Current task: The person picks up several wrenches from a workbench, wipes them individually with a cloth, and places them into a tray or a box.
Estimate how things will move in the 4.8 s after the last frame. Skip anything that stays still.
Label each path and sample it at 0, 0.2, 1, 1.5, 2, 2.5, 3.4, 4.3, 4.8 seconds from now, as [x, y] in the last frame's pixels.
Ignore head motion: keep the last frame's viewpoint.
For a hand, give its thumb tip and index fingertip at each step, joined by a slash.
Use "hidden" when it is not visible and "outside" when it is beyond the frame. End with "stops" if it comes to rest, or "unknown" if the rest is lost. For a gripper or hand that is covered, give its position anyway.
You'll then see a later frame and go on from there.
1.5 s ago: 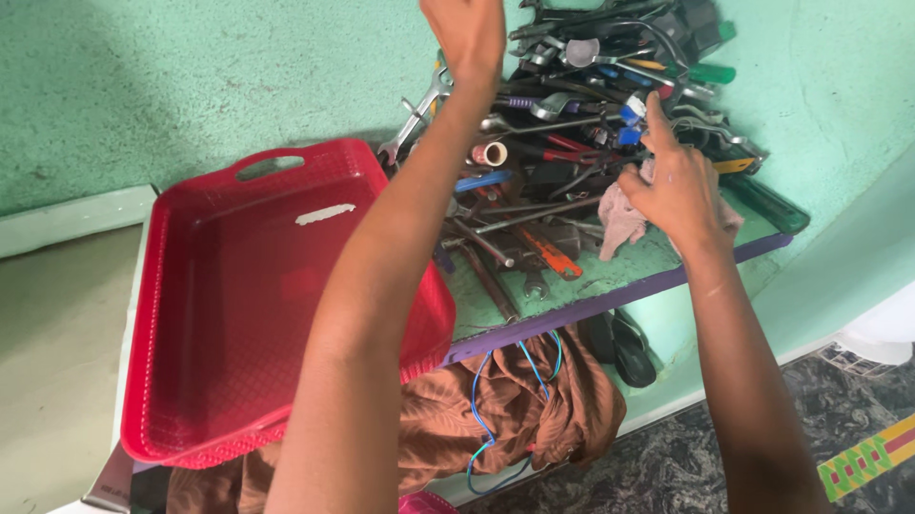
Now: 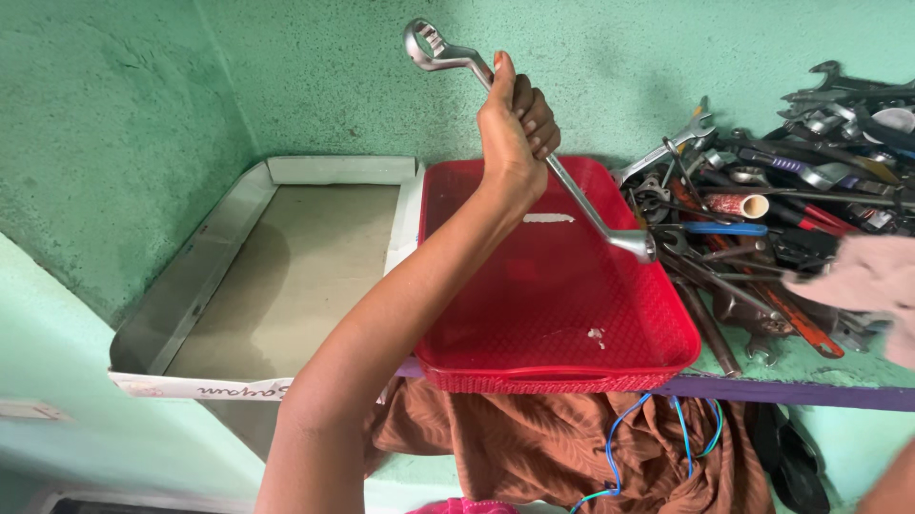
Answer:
large offset ring wrench: [532, 143] [541, 137] [509, 108] [570, 118] [589, 195] [587, 190] [497, 140] [315, 199] [331, 193]
pale pink cloth: hidden [753, 177] [559, 200] [556, 170] [670, 151] [682, 169] [543, 184] [624, 299] [616, 299]
red plastic tray: [550, 278] [550, 278] [550, 278] [550, 278] [550, 278] [550, 278] [550, 278] [533, 270] [520, 268]
left hand: [498, 51]/[507, 116] [510, 40]/[517, 112] [430, 44]/[489, 67] [571, 237]/[506, 206] [501, 292]/[499, 273] [463, 258]/[458, 242] [477, 210]/[487, 217] [271, 203]/[274, 202] [285, 200]/[293, 199]

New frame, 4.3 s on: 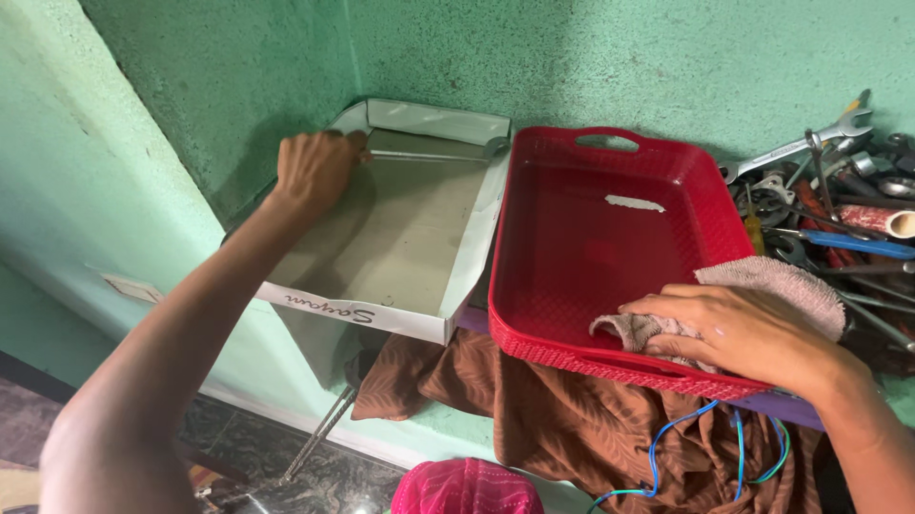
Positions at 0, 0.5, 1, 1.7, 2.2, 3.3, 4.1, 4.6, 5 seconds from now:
large offset ring wrench: [396, 154] [409, 153] [406, 138] [403, 145] [428, 77] [444, 125] stops
pale pink cloth: [722, 307] [710, 305] [723, 299] [718, 307] [724, 312] [740, 303] [727, 304] outside outside
red plastic tray: [629, 257] [611, 253] [621, 248] [618, 248] [618, 258] [624, 255] [634, 266] [648, 281] [648, 281]
left hand: [355, 152]/[357, 151] [365, 153]/[372, 153] [365, 138]/[362, 135] [367, 149]/[364, 143] [387, 83]/[384, 79] [403, 123]/[410, 107] [585, 148]/[574, 143] [780, 236]/[782, 223] [789, 154]/[794, 155]
right hand: [644, 347]/[621, 304] [646, 348]/[623, 314] [653, 346]/[626, 312] [646, 350]/[619, 309] [676, 356]/[639, 319] [681, 361]/[641, 318] [684, 313]/[655, 277] outside outside

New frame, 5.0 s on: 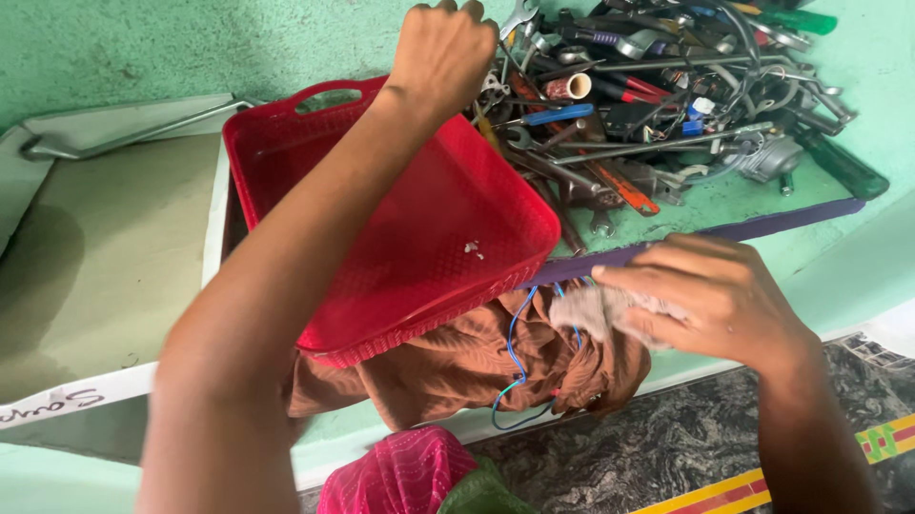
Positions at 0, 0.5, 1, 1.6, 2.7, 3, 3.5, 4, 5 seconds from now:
long offset ring wrench: [679, 63] [679, 63] [679, 63] [679, 63] [679, 63] [679, 63] [679, 63] [679, 63] [688, 40]
pale pink cloth: [608, 307] [614, 264] [648, 251] [637, 257] stops
left hand: [462, 54]/[466, 54] [477, 63]/[483, 50] [483, 76]/[485, 66] [589, 20]/[599, 14] [585, 63]/[589, 63] [585, 65]/[588, 55] [590, 90]/[583, 61] [594, 85]/[576, 60] [664, 34]/[643, 15]
right hand: [623, 310]/[603, 272] [641, 252]/[639, 253] [695, 242]/[670, 249] [659, 254]/[656, 250] [661, 257]/[657, 253] [661, 257]/[658, 252] [661, 258]/[657, 253] [663, 258]/[658, 254] [663, 250]/[657, 247]

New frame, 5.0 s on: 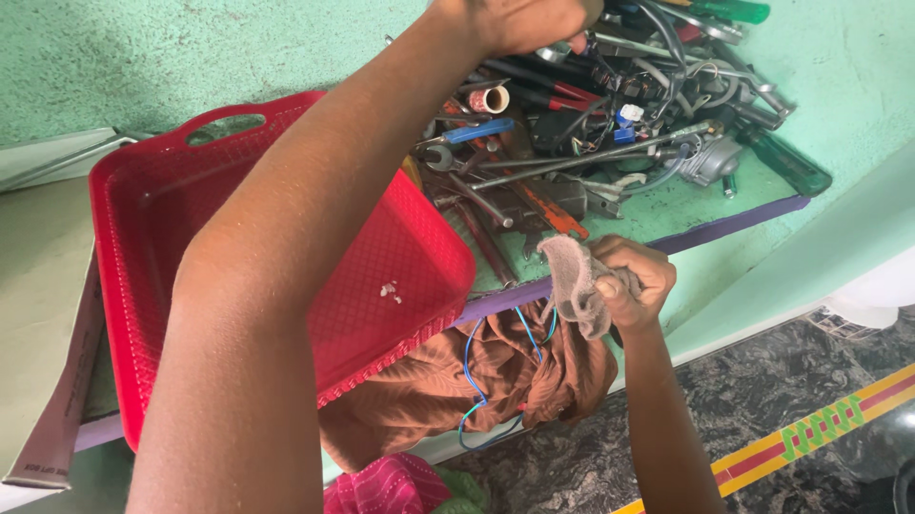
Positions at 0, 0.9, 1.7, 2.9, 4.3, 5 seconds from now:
long offset ring wrench: [615, 40] [590, 14] hidden [448, 90] [91, 470] outside
pale pink cloth: [579, 284] [573, 282] [571, 283] [614, 217] [295, 273] [212, 194]
left hand: [586, 37]/[562, 15] [572, 3]/[560, 19] unknown
right hand: [599, 281]/[597, 271] [592, 279]/[593, 272] [579, 278]/[586, 270] [663, 198]/[654, 226] [198, 332]/[175, 320] [188, 210]/[178, 208]

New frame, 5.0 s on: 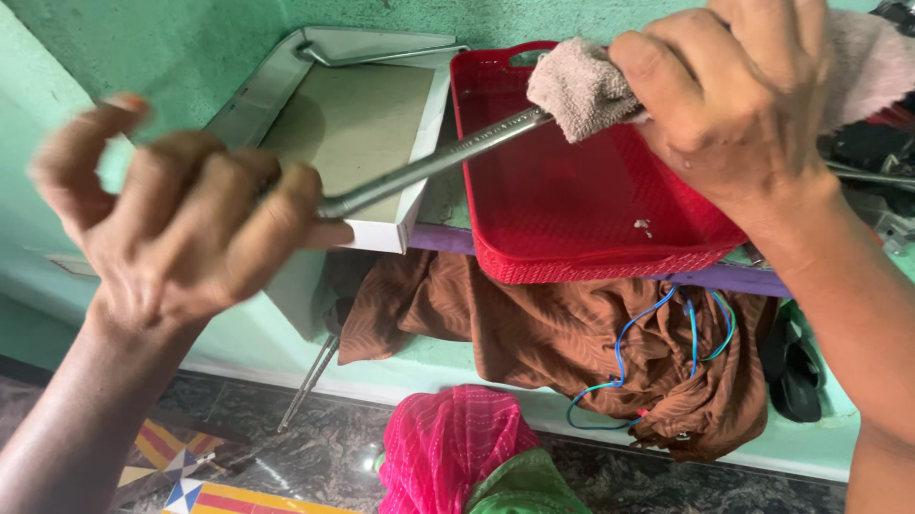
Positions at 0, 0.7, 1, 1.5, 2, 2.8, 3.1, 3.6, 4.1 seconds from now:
long offset ring wrench: [450, 156] [520, 152] [526, 161] [521, 187] [486, 166] [345, 22] [371, 20] [382, 50] [395, 63]
pale pink cloth: [672, 86] [662, 123] [705, 161] [702, 172] [699, 167] [712, 194] [706, 199] [710, 195] [700, 192]
left hand: [337, 228]/[283, 177] [514, 174]/[499, 143] [502, 188]/[509, 154] [514, 198]/[498, 171] [478, 170]/[455, 150] [358, 21]/[352, 22] [367, 21]/[366, 33] [379, 54]/[372, 55] [373, 70]/[375, 62]
right hand: [640, 94]/[638, 89] [667, 106]/[652, 103] [637, 142]/[628, 126] [610, 154]/[621, 140] [669, 160]/[679, 140] [675, 210]/[685, 172] [682, 208]/[691, 175] stops

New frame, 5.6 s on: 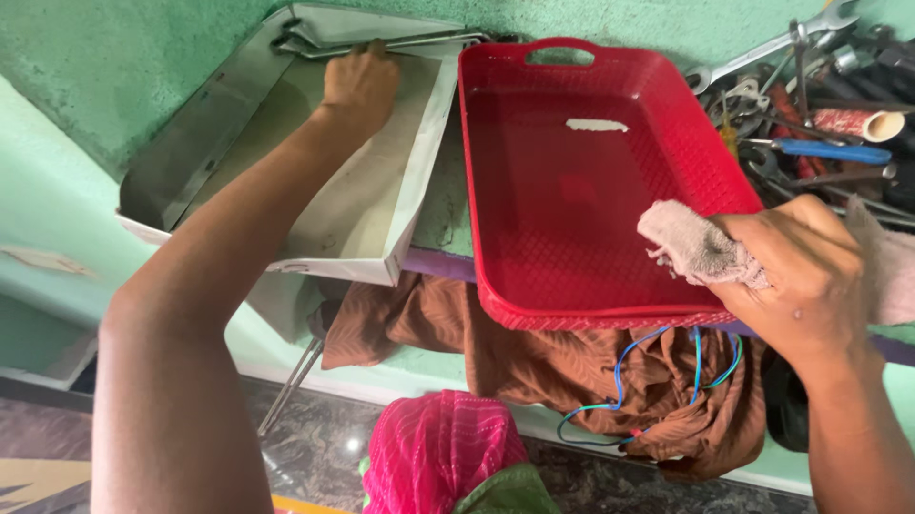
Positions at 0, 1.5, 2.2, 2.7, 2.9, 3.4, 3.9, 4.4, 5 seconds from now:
silver open-ended wrench: [765, 50] [765, 50] [765, 50] [765, 50] [765, 50] [765, 50] [776, 63] outside [663, 82]
pale pink cloth: [729, 250] [761, 302] [889, 346] [914, 375] outside outside outside outside outside
red plastic tray: [600, 183] [602, 201] [614, 207] stops
left hand: [377, 93]/[386, 66] [500, 211]/[511, 189] [650, 203]/[659, 167] outside unknown
right hand: [705, 255]/[724, 225] [623, 320]/[667, 286] [836, 340]/[904, 347] [891, 375]/[913, 358] outside outside outside outside outside

